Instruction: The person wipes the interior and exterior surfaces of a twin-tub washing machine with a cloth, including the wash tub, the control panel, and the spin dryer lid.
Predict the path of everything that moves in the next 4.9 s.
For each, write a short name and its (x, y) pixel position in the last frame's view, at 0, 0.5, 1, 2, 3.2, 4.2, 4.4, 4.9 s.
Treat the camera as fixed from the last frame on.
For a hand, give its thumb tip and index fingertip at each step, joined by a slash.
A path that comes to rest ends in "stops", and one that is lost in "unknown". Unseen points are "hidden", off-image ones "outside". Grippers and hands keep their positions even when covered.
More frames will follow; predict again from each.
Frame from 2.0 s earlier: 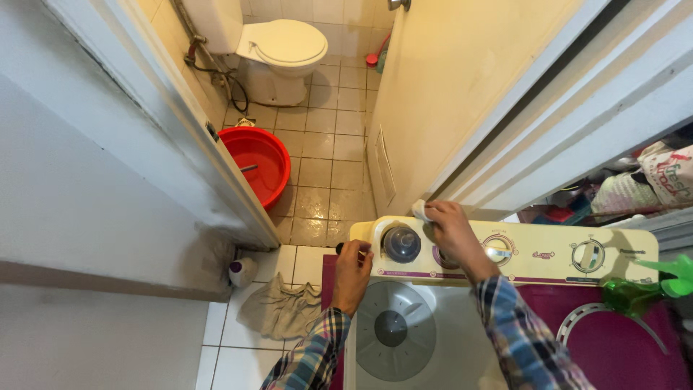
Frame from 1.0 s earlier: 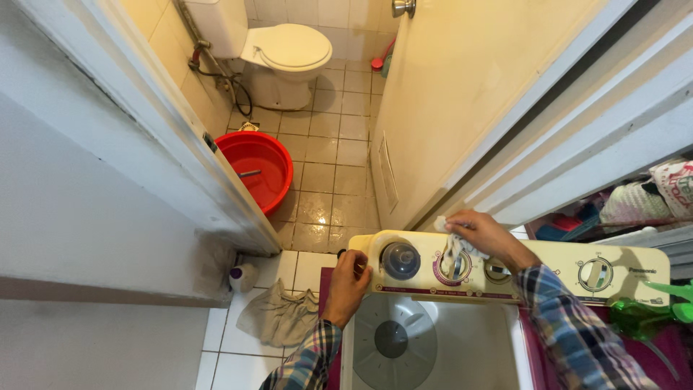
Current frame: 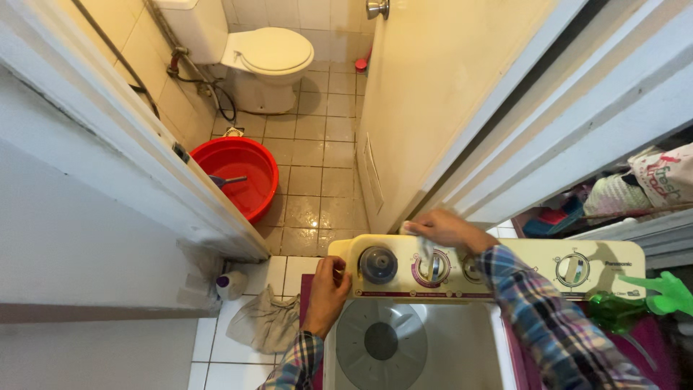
small white wiping cloth: (417, 236) (383, 235) (354, 233) (341, 232) (360, 237) (337, 234) (341, 236) (324, 264)
left hand: (349, 273)/(343, 265) (347, 270)/(341, 262) (347, 269)/(341, 262) (345, 245)/(348, 234) (356, 232)/(364, 218) (342, 256)/(343, 234) (336, 233)/(333, 221) (343, 279)/(338, 266)
right hand: (406, 226)/(420, 237) (428, 216)/(442, 230) (344, 215)/(354, 231) (367, 299)/(365, 275) (401, 328)/(396, 317) (386, 354)/(382, 344) (393, 365)/(391, 355) (398, 361)/(395, 350)

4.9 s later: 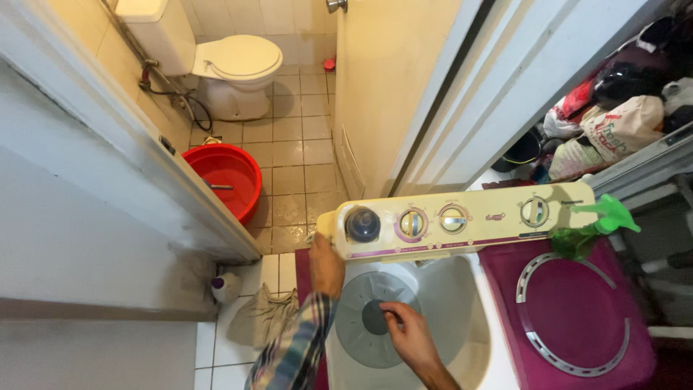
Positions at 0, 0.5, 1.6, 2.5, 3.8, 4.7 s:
small white wiping cloth: (312, 238) (413, 267) hidden hidden (497, 222) (512, 287)
left hand: (330, 250)/(325, 239) (402, 271)/(407, 258) (393, 266)/(394, 232) (392, 266)/(393, 231) (389, 268)/(390, 231) (395, 314)/(399, 283)
right hand: (387, 313)/(384, 305) (412, 272)/(411, 255) (423, 197)/(427, 201) (475, 197)/(473, 191) (495, 248)/(488, 219) (516, 285)/(521, 261)

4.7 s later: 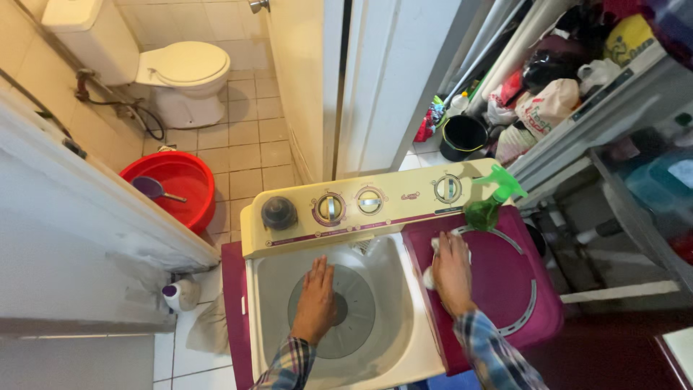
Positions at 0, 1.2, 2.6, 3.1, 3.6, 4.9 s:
small white wiping cloth: (435, 260) (455, 295) (419, 312) (410, 320) (411, 327) (485, 359)
green spray bottle: (491, 204) (491, 204) (559, 316) (567, 340) (574, 360) outside
left hand: (328, 296)/(330, 265) (451, 315)/(452, 282) (418, 322)/(405, 307) (411, 339)/(401, 318) (412, 343)/(402, 320) (479, 380)/(476, 348)
right hand: (439, 257)/(442, 234) (456, 298)/(457, 279) (511, 288)/(504, 270) (509, 298)/(506, 295) (517, 309)/(518, 306) (556, 385)/(555, 370)

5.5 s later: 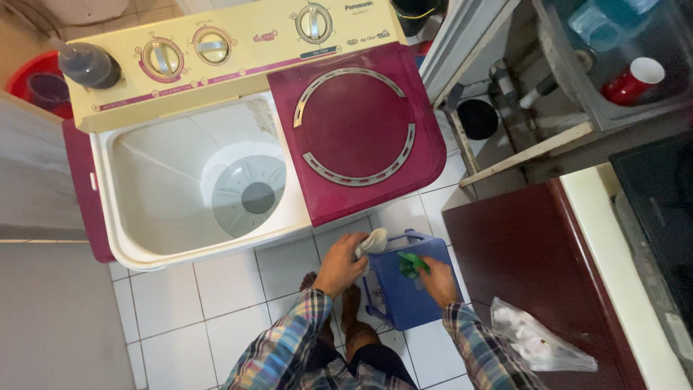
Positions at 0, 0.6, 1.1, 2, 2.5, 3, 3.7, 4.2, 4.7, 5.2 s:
small white wiping cloth: (374, 243) (373, 238) (378, 239) (356, 161) (389, 117) (345, 134) (338, 106) (303, 93) (345, 71) (299, 79)
left hand: (365, 255)/(367, 235) (365, 252)/(367, 232) (369, 253)/(371, 233) (340, 182)/(333, 162) (321, 192)/(321, 168) (311, 174)/(312, 157) (314, 164)/(301, 142) (315, 166)/(303, 144) (315, 164)/(307, 149) (292, 178)/(290, 172)
right hand: (417, 266)/(418, 257) (422, 276)/(419, 269) (416, 274)/(427, 254) (352, 176)/(364, 138) (386, 133)/(391, 109) (360, 154)/(348, 129) (350, 113)/(341, 98) (320, 106)/(304, 91) (355, 84)/(345, 70) (280, 113)/(283, 106)

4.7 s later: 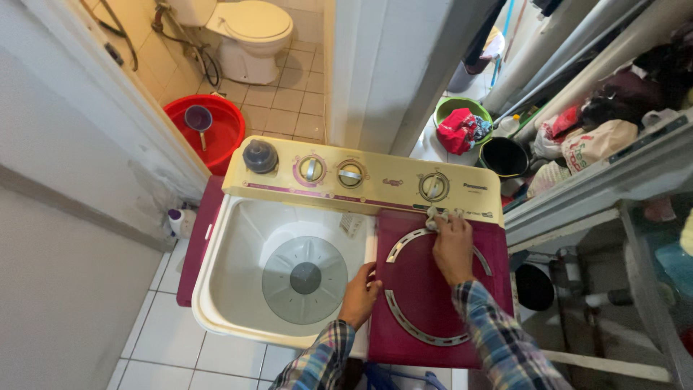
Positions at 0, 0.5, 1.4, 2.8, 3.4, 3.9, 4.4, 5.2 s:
small white wiping cloth: (436, 217) (394, 207) (393, 215) (382, 317) (461, 301) (398, 259) (379, 238) (380, 210)
left hand: (379, 282)/(377, 264) (353, 284)/(353, 276) (336, 292)/(339, 286) (345, 306)/(348, 299) (376, 316)/(368, 307) (378, 316)/(370, 305) (373, 297)/(369, 292) (378, 281)/(372, 269)
right hand: (442, 231)/(437, 216) (367, 227)/(371, 221) (370, 237)/(373, 232) (361, 348)/(359, 333) (462, 318)/(464, 300) (412, 276)/(402, 262) (389, 258)/(380, 240) (387, 227)/(373, 212)

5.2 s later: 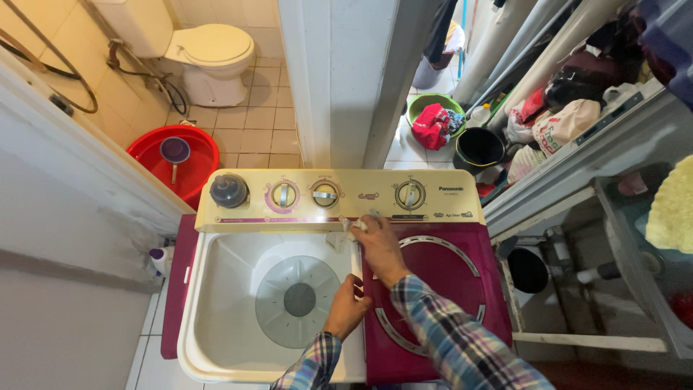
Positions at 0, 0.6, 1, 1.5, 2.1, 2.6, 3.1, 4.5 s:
small white wiping cloth: (358, 225) (429, 214) (447, 204) (405, 156) (444, 166) (474, 214) (460, 183) (498, 283)
left hand: (367, 298)/(360, 285) (373, 282)/(358, 250) (374, 272)/(357, 247) (373, 272)/(357, 247) (373, 273)/(357, 248) (370, 273)/(356, 247) (368, 274)/(353, 248) (367, 290)/(356, 266)
right hand: (368, 242)/(352, 229) (431, 222)/(423, 212) (456, 219)/(442, 202) (394, 166)/(395, 168) (446, 166)/(444, 167) (480, 221)/(475, 211) (466, 200)/(464, 178) (504, 289)/(497, 278)

